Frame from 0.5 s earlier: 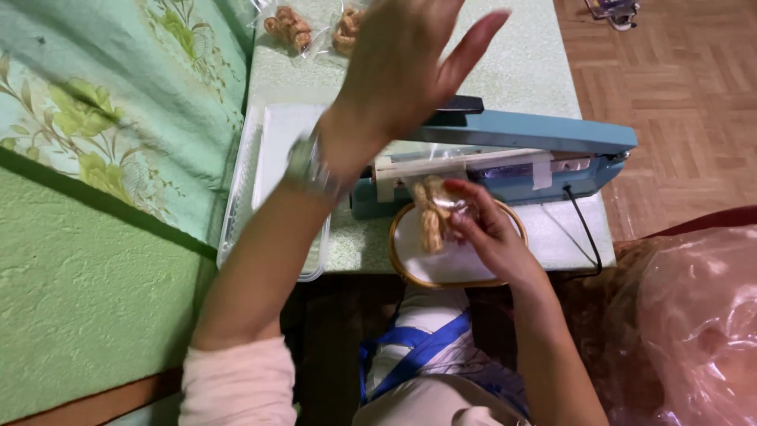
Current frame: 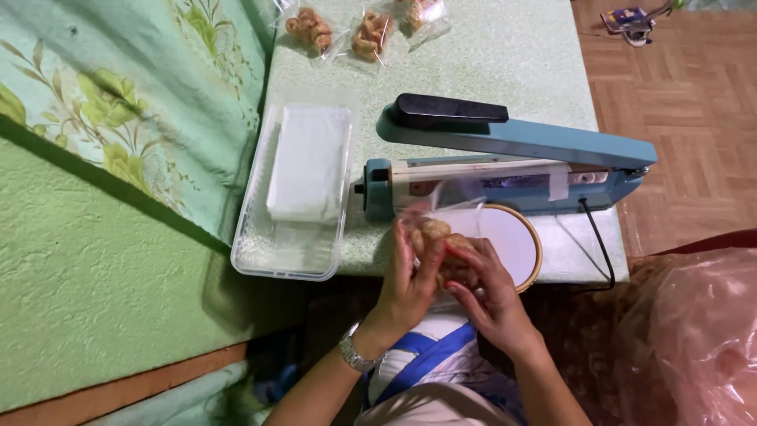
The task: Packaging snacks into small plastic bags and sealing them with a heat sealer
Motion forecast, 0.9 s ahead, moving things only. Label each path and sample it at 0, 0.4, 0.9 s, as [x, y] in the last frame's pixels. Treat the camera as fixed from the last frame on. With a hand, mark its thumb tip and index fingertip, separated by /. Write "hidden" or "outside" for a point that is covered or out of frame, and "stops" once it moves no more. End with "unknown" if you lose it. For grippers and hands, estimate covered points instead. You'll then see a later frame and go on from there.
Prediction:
small clear bag of brown snacks: [442, 240] [473, 273] [367, 68]
left hand: [439, 244]/[419, 209] [346, 233]/[318, 186] [296, 216]/[296, 215]
right hand: [451, 284]/[449, 247] [518, 291]/[497, 229] [396, 241]/[397, 189]

